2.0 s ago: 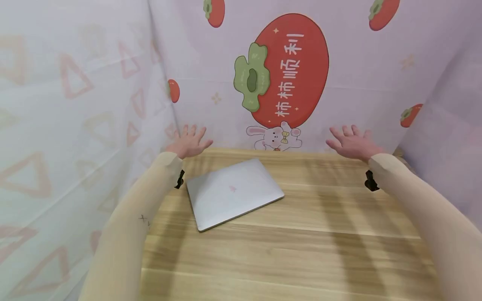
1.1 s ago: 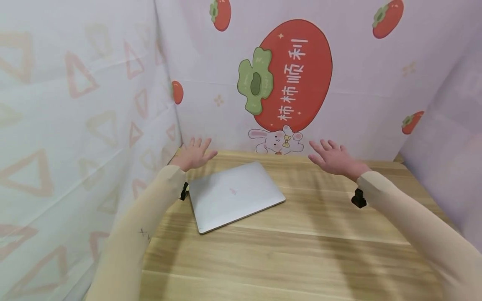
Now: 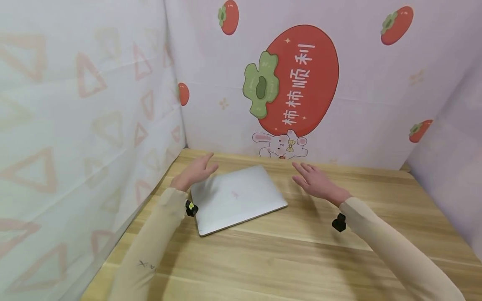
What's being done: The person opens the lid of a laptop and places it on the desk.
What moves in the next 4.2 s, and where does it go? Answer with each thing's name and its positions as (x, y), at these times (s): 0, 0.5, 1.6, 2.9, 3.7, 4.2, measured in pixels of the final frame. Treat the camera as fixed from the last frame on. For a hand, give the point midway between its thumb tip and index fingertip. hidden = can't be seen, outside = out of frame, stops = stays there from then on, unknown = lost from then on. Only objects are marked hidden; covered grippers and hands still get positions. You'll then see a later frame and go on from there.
left hand: (214, 159) (211, 165) (202, 172) (201, 185) (203, 186) (207, 188)
right hand: (294, 171) (287, 175) (279, 186) (274, 194) (275, 193) (280, 194)

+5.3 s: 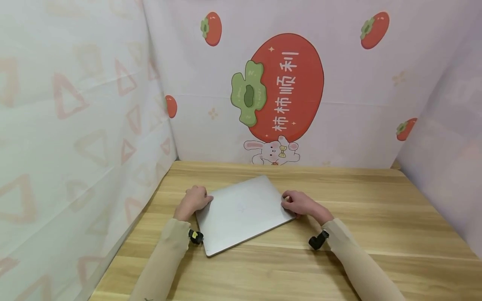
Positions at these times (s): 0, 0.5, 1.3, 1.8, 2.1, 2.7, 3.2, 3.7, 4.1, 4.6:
silver laptop: (243, 211) (244, 211) (251, 212) (254, 211) (257, 211) (260, 212) (263, 212) (266, 213) (268, 213) (272, 214)
left hand: (206, 201) (209, 201) (216, 199) (221, 198) (223, 197) (229, 196) (234, 194) (237, 192) (240, 192) (244, 192)
right hand: (282, 203) (282, 203) (289, 204) (292, 205) (294, 207) (299, 208) (302, 209) (305, 211) (309, 213) (312, 214)

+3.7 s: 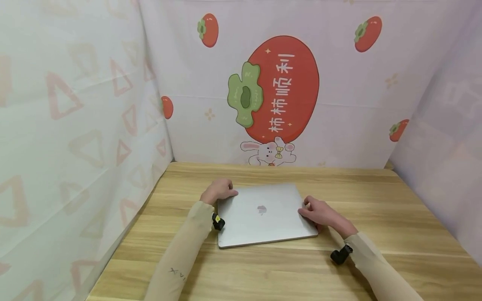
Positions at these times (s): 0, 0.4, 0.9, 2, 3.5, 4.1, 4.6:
silver laptop: (264, 213) (266, 213) (269, 214) (273, 215) stops
left hand: (234, 193) (238, 193) (241, 193) (248, 194) (243, 206) (236, 217) (236, 227)
right hand: (302, 211) (306, 213) (309, 214) (314, 216) (302, 224) (286, 235) (276, 231)

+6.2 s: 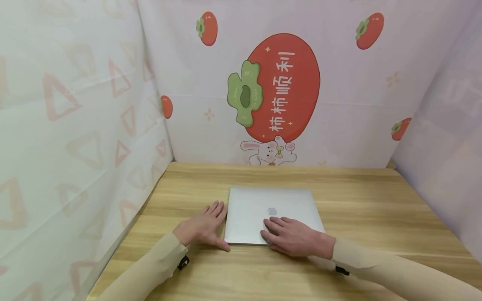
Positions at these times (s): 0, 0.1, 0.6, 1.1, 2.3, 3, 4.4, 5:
right hand: (266, 242) (266, 242) (266, 241) (268, 239) (269, 241) (272, 233) (273, 210) (273, 202)

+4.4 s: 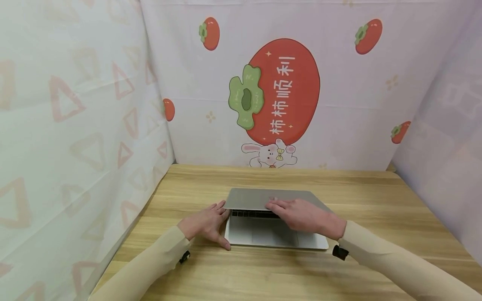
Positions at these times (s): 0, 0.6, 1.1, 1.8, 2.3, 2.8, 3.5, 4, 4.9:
silver laptop: (276, 214) (276, 213) (276, 210) (275, 207) (274, 204) (275, 202) (274, 200) (275, 199) (274, 196)
right hand: (274, 212) (273, 204) (273, 195) (280, 180) (281, 173) (280, 166) (286, 160) (289, 154) (290, 146)

